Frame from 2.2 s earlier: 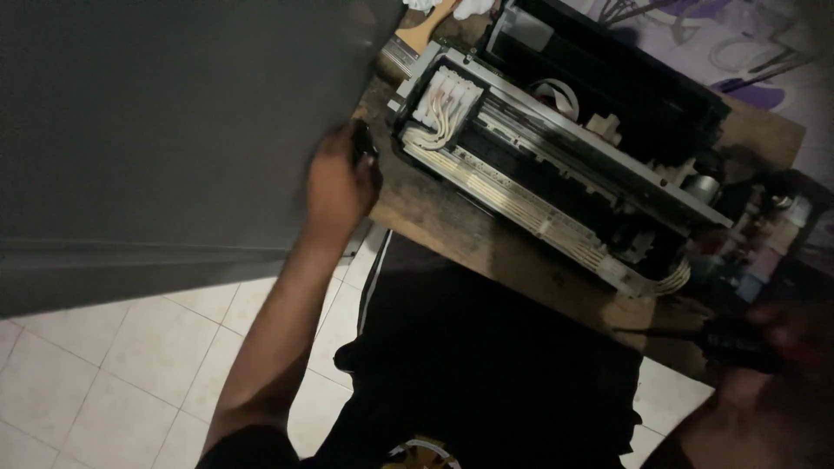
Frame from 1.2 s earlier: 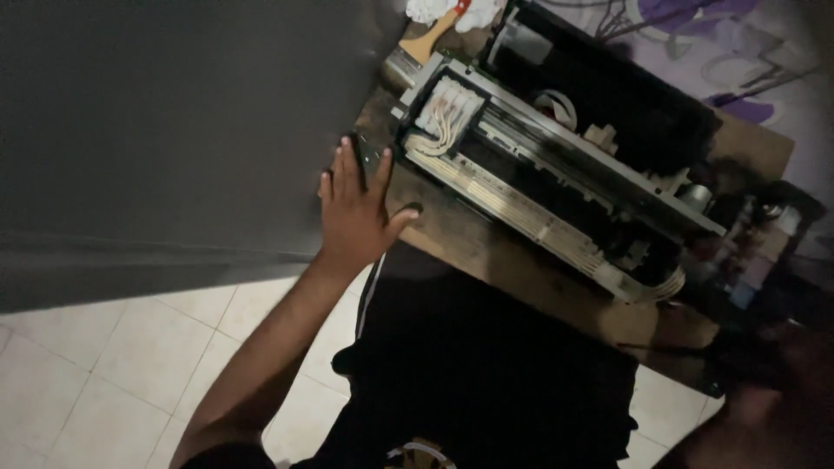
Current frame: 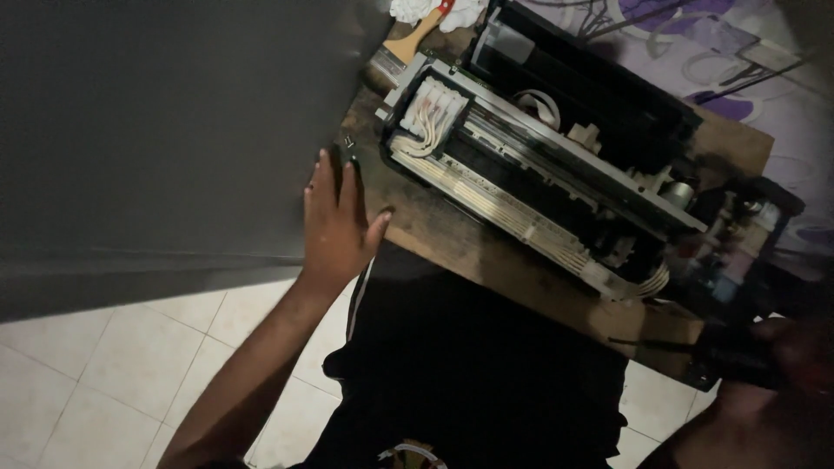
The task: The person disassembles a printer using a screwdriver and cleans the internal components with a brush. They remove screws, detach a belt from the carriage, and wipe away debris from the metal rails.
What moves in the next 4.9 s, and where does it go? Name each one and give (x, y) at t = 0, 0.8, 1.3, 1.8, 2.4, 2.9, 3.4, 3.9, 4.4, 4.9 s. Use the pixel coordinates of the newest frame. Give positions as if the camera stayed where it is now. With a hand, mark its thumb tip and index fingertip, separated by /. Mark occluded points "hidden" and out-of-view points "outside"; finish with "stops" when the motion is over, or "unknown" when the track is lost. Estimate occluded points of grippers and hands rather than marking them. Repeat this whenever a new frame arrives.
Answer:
red and black screwdriver: (736, 352) (727, 352) (708, 339) (708, 349) (713, 347) (713, 344) (759, 341) (818, 275) (728, 246) (733, 230)
left hand: (390, 215)/(349, 165) (398, 226)/(356, 179) (455, 291)/(466, 271) (339, 167)/(334, 159) (334, 178)/(328, 155) (346, 187)/(333, 157) (362, 184)/(365, 158) (610, 272)/(652, 261) (607, 260)/(617, 254) (602, 258)/(614, 254)
right hand: outside/(818, 354) (826, 369)/(811, 368) (785, 347)/(770, 349) (787, 354)/(756, 353) (789, 348)/(768, 348) (814, 367)/(790, 356) (824, 391)/(804, 356) outside (722, 252)/(778, 211) (737, 242)/(759, 205)

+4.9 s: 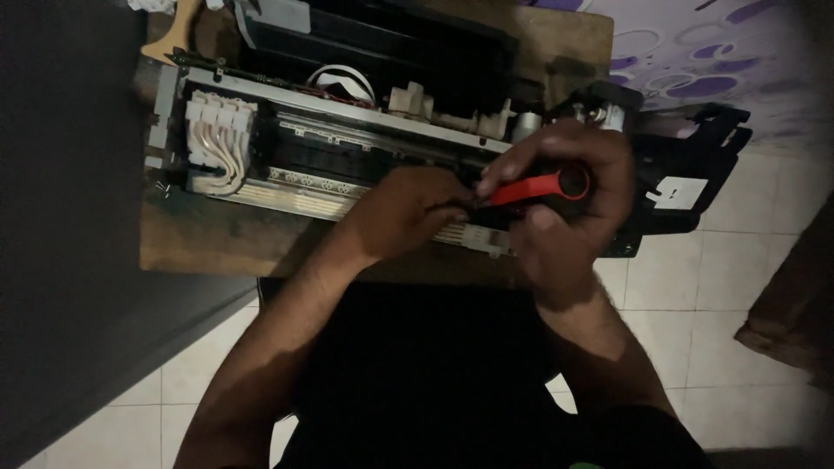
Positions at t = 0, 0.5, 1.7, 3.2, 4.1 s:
red and black screwdriver: (532, 190) (525, 192) (527, 213) (509, 188) (516, 169)
left hand: (466, 216)/(477, 207) (462, 216)/(475, 211) (463, 215)/(469, 211) (468, 215)/(436, 213) (468, 206)/(477, 174)
right hand: (535, 206)/(550, 151) (532, 212)/(544, 154) (528, 236)/(505, 169) (481, 225)/(492, 127) (479, 182)/(515, 106)

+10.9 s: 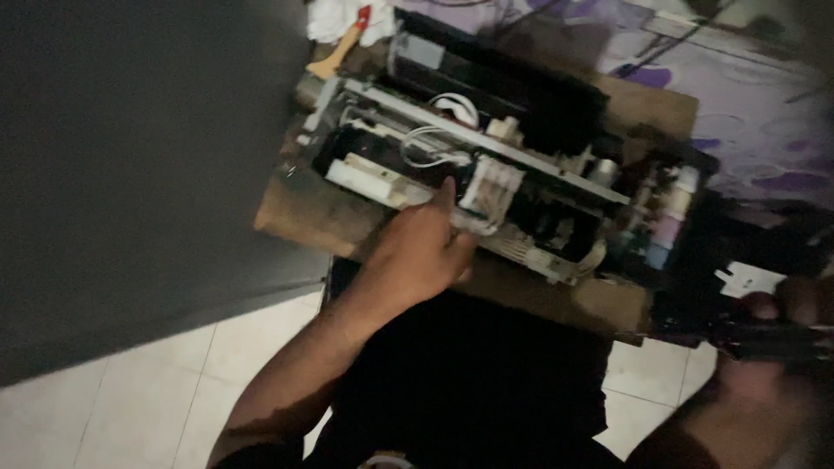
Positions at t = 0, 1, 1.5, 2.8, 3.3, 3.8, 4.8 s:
red and black screwdriver: (771, 341) (748, 356) (690, 372) (714, 256) (638, 334) (621, 295) (671, 281)
opened inkjet printer: (482, 159) (482, 159) (471, 163) (470, 193) (466, 200) (453, 182) (468, 179)
print head carriage with white ink dampers: (490, 190) (595, 169) stops
left hand: (473, 241)/(458, 199) (442, 267)/(450, 236) (309, 160)/(304, 167) (313, 251)/(320, 276) (300, 231)/(277, 187) (299, 230)/(308, 225) (314, 225)/(318, 193)
right hand: outside outside/(816, 318) (691, 328)/(728, 265) (665, 254)/(693, 208) (592, 336)/(627, 273) (581, 297)/(612, 241) (646, 253)/(655, 237)

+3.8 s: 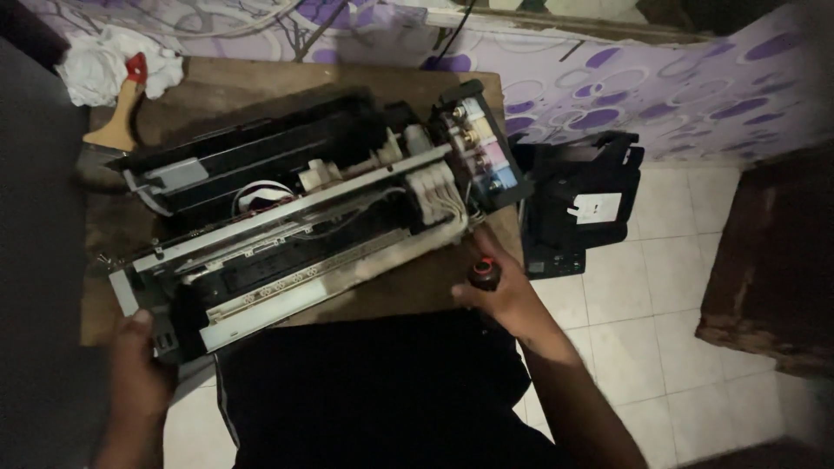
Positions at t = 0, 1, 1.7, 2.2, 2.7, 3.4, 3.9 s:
red and black screwdriver: (485, 274) (521, 245) (538, 228) (463, 252) (171, 241) (132, 288) (137, 286)
opened inkjet printer: (306, 219) (311, 216) (314, 201) (284, 198) (260, 220) (215, 237) (215, 237)
left hand: (151, 327)/(161, 317) (153, 323)/(150, 284) (172, 319)/(156, 284) (164, 291)/(127, 248) (161, 291)/(104, 250) (220, 320)/(215, 317) (216, 315)/(219, 307)
right hand: (451, 290)/(465, 227) (494, 229)/(497, 211) (519, 209)/(530, 175) (491, 208)/(480, 168) (119, 276)/(89, 235) (79, 319)/(66, 278) (79, 315)/(72, 279)

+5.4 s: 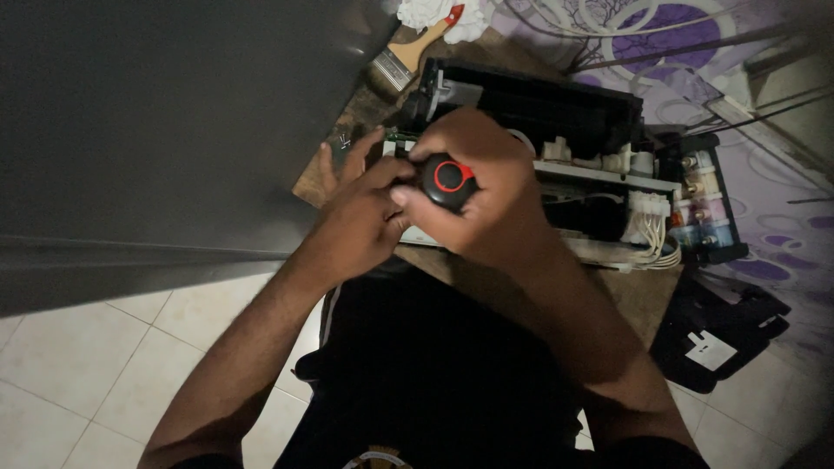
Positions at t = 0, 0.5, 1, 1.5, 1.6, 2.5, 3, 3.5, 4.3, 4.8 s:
red and black screwdriver: (444, 181) (434, 189) (440, 194) (441, 157) (438, 166) (419, 156) (446, 153) (448, 160) (453, 136) (463, 148)
left hand: (409, 217)/(412, 206) (398, 222)/(403, 219) (419, 210)/(420, 217) (421, 198)/(413, 193) (431, 202)/(417, 190) (408, 200)/(416, 184) (429, 196)/(410, 195) (428, 202)/(425, 183) (424, 197)/(407, 189) (438, 209)/(414, 191)
right hand: (401, 190)/(417, 166) (399, 213)/(392, 157) (413, 226)/(386, 181) (404, 183)/(430, 123) (417, 164)/(424, 148) (385, 200)/(422, 134) (408, 191)/(434, 111) (410, 179)/(425, 121) (414, 171)/(465, 71) (424, 158)/(449, 92)

